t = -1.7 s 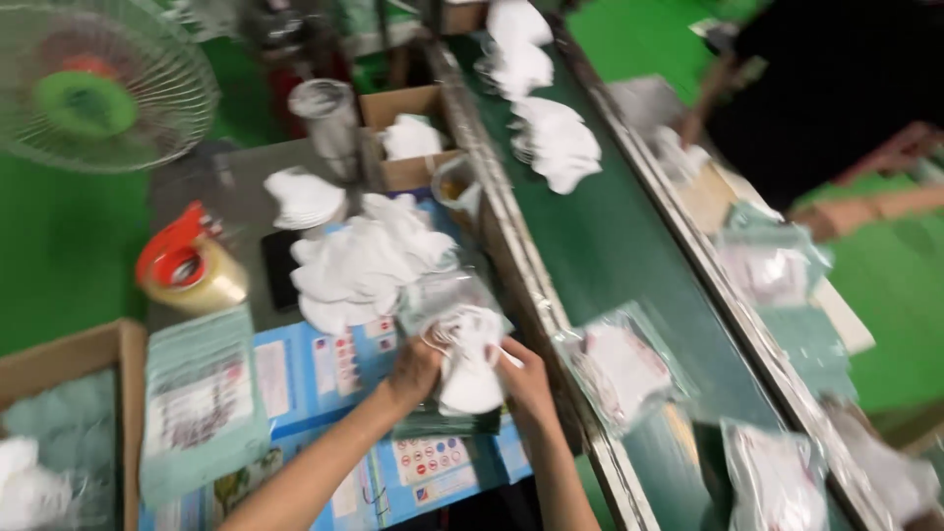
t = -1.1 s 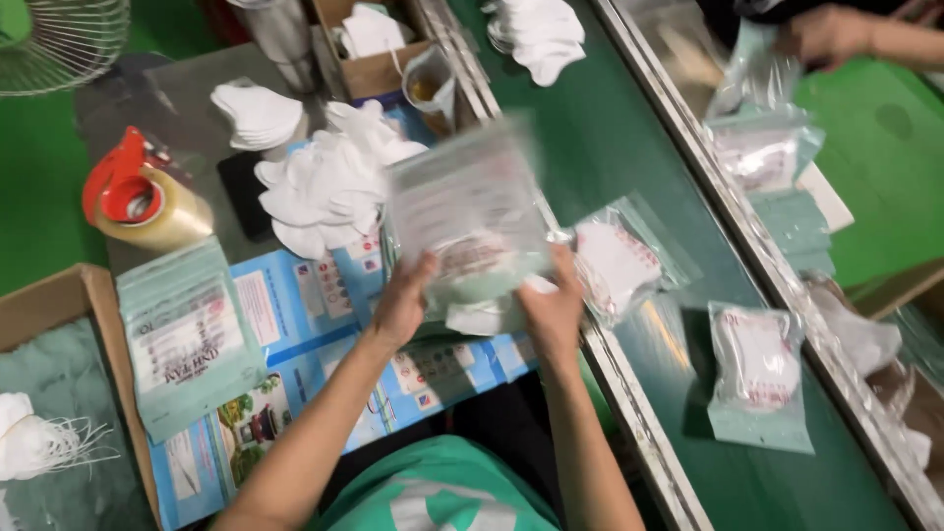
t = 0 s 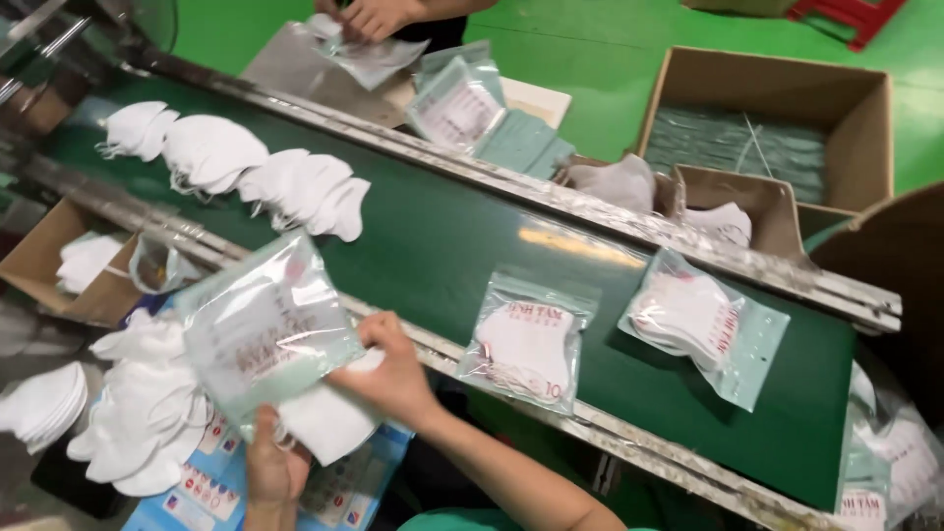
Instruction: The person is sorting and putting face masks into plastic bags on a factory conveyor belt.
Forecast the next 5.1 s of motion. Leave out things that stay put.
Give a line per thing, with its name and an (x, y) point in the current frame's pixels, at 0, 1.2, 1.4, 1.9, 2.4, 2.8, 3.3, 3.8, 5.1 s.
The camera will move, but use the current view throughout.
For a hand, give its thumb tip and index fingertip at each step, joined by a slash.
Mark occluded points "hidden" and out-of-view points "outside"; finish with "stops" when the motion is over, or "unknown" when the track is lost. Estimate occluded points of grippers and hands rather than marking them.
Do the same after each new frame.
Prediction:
stack of white face masks: (325, 401) (292, 345) (288, 359) (308, 427) (381, 430) (452, 428) (534, 412) hidden hidden
clear and green plastic bag: (268, 327) (294, 335) (288, 359) (295, 417) (376, 417) (451, 414) (539, 403) hidden hidden
stack of white face masks: (305, 192) (305, 192) (305, 192) (305, 192) (305, 192) (305, 192) (305, 192) (305, 192) (495, 287)
left hand: (272, 406)/(275, 378) (344, 397)/(341, 377) (365, 435)/(374, 418) (256, 410)/(265, 406) (324, 412)/(324, 402) (413, 399)/(416, 391) (509, 398)/(498, 373) (470, 385)/(464, 349) (482, 341)/(420, 264)
right hand: (337, 363)/(365, 335) (347, 375)/(334, 364) (364, 364)/(353, 346) (394, 380)/(405, 353) (414, 376)/(413, 373) (473, 386)/(469, 386) (554, 398)/(564, 383) (385, 272)/(316, 235) (474, 323)/(484, 240)

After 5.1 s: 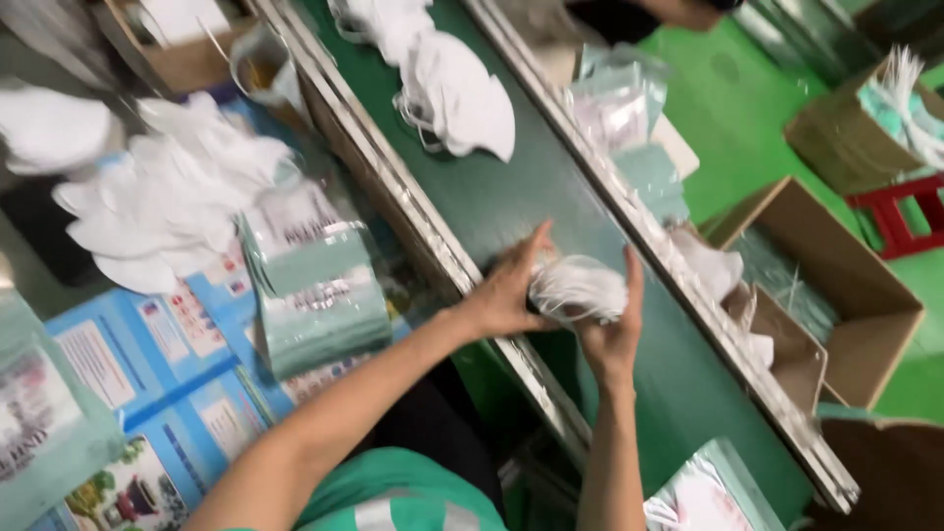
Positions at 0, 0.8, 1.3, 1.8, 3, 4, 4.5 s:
stack of white face masks: (578, 289) (384, 254) (340, 297) (345, 292) (429, 290) (663, 402) hidden
clear and green plastic bag: (302, 236) (288, 223) (317, 238) (288, 208) (417, 286) (671, 405) hidden
sealed bag of face masks: (708, 499) (708, 499) (708, 499) (708, 499) (708, 499) outside hidden
left hand: (555, 333)/(553, 236) (314, 277)/(320, 244) (295, 253)/(292, 246) (320, 286)/(310, 273) (387, 306)/(387, 304) (598, 340)/(596, 289) (618, 427)/(644, 373)
right hand: (566, 316)/(626, 252) (430, 256)/(430, 254) (361, 275)/(371, 268) (384, 281)/(411, 241) (467, 295)/(483, 277) (683, 423)/(701, 416) unknown

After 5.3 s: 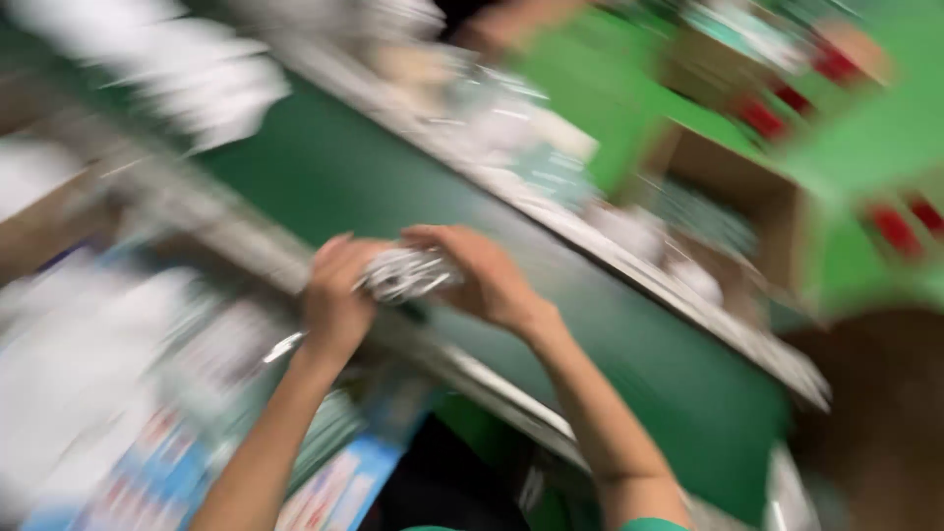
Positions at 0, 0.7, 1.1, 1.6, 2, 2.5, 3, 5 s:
stack of white face masks: (406, 274) outside outside (483, 317) (439, 337) (321, 393) (363, 388) hidden
clear and green plastic bag: (221, 342) (221, 342) (221, 342) (221, 342) (256, 361) (212, 389) (290, 368) hidden
left hand: (375, 274)/(374, 237) outside outside (371, 403)/(349, 372) (302, 378)/(305, 375) (271, 409)/(276, 372) (335, 432)/(321, 425) unknown
right hand: (432, 293)/(416, 221) outside/(63, 492) outside (510, 324)/(507, 304) (462, 340)/(460, 323) (341, 379)/(338, 359) (370, 374)/(377, 350) (532, 460)/(544, 438)

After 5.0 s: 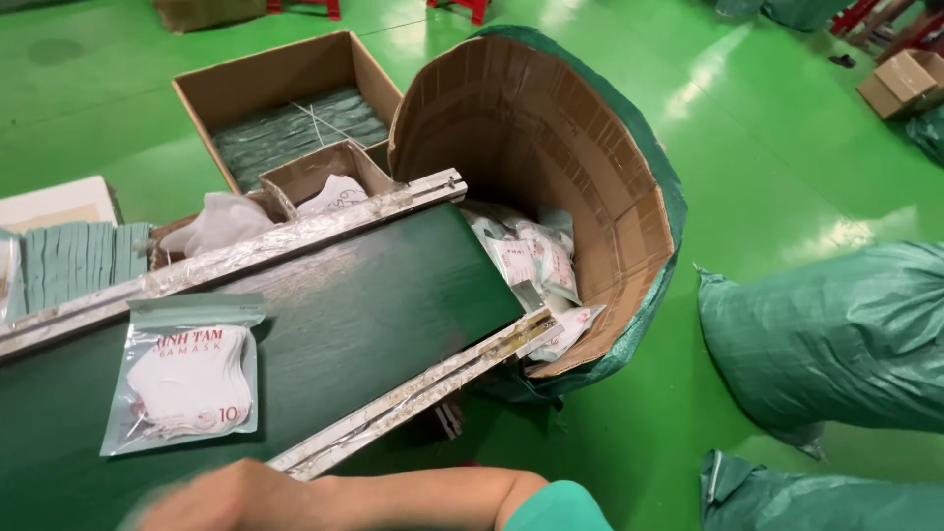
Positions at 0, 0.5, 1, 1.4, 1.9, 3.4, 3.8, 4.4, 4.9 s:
stack of white face masks: hidden hidden (256, 486) (320, 295) (320, 295) (320, 295) (320, 295) (320, 295) hidden
clear and green plastic bag: hidden (168, 523) (265, 477) (338, 264) (338, 264) (338, 264) (338, 264) (338, 264) hidden
right hand: outside/(160, 519) (151, 506)/(165, 505) (230, 485)/(233, 454) outside outside (113, 408)/(113, 402) outside outside outside

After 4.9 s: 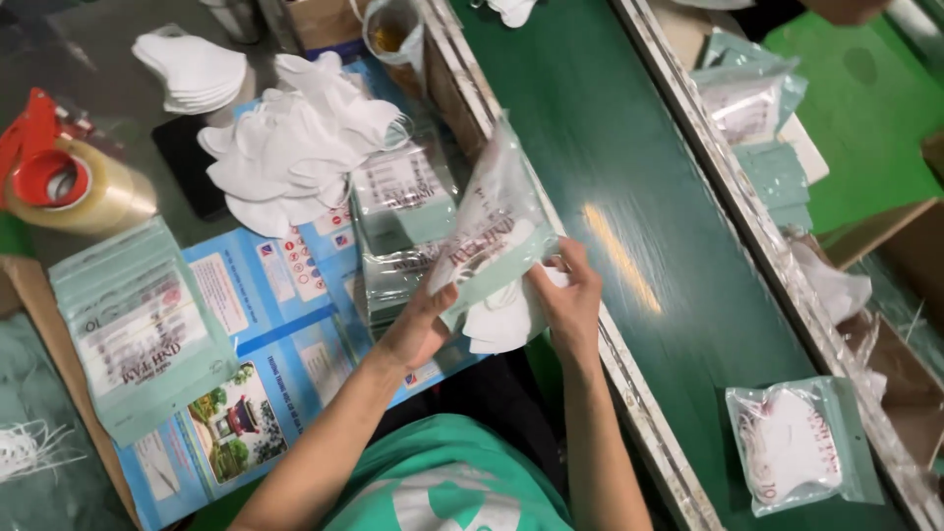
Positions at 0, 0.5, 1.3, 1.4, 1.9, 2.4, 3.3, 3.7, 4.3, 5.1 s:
stack of white face masks: (501, 299) (540, 273) (751, 372) hidden hidden hidden (908, 475) hidden hidden hidden
clear and green plastic bag: (494, 221) (479, 225) (584, 308) (589, 334) (579, 343) (569, 342) (900, 481) hidden hidden hidden
stack of white face masks: hidden hidden hidden hidden hidden hidden outside outside (534, 142) (720, 343)
left hand: (444, 282)/(473, 242) (509, 288)/(495, 259) (574, 311)/(606, 274) (558, 319)/(590, 305) (539, 224)/(558, 217) (523, 228)/(546, 216) (484, 258)/(492, 217) (424, 220)/(418, 171) (513, 161)/(519, 87) (651, 308)/(719, 264)
right hand: (530, 262)/(545, 232) (534, 258)/(583, 228) (604, 357)/(624, 339) (583, 372)/(601, 355) (730, 430)/(725, 427) (669, 394)/(658, 385) (829, 487)/(868, 488) (522, 81)/outside (557, 170)/(562, 112) (683, 374)/(826, 323)

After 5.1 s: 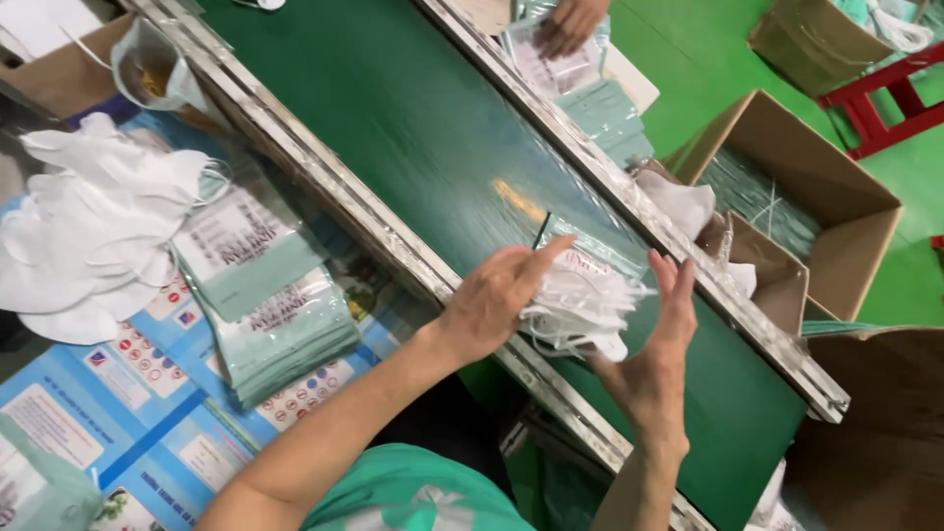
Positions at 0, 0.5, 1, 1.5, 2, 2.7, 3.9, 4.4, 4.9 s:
stack of white face masks: (580, 307) (519, 248) (518, 252) (491, 261) (484, 224) (512, 219) (311, 290) (306, 288) (284, 254)
clear and green plastic bag: (243, 248) (243, 248) (243, 248) (243, 248) (243, 248) (237, 255) (274, 195) (274, 245) (290, 233)
left hand: (530, 285)/(565, 229) (496, 292)/(498, 202) (474, 286)/(476, 208) (480, 288)/(479, 194) (491, 243)/(496, 233) (298, 275)/(304, 268) (278, 308)/(252, 298) (317, 298)/(304, 278) (342, 310)/(337, 284)
right hand: (571, 337)/(662, 256) (501, 288)/(549, 210) (501, 270)/(523, 216) (471, 286)/(517, 203) (517, 252)/(546, 206) (524, 230)/(518, 221) (342, 260)/(346, 240) (348, 265)/(373, 247) (364, 288)/(357, 271)

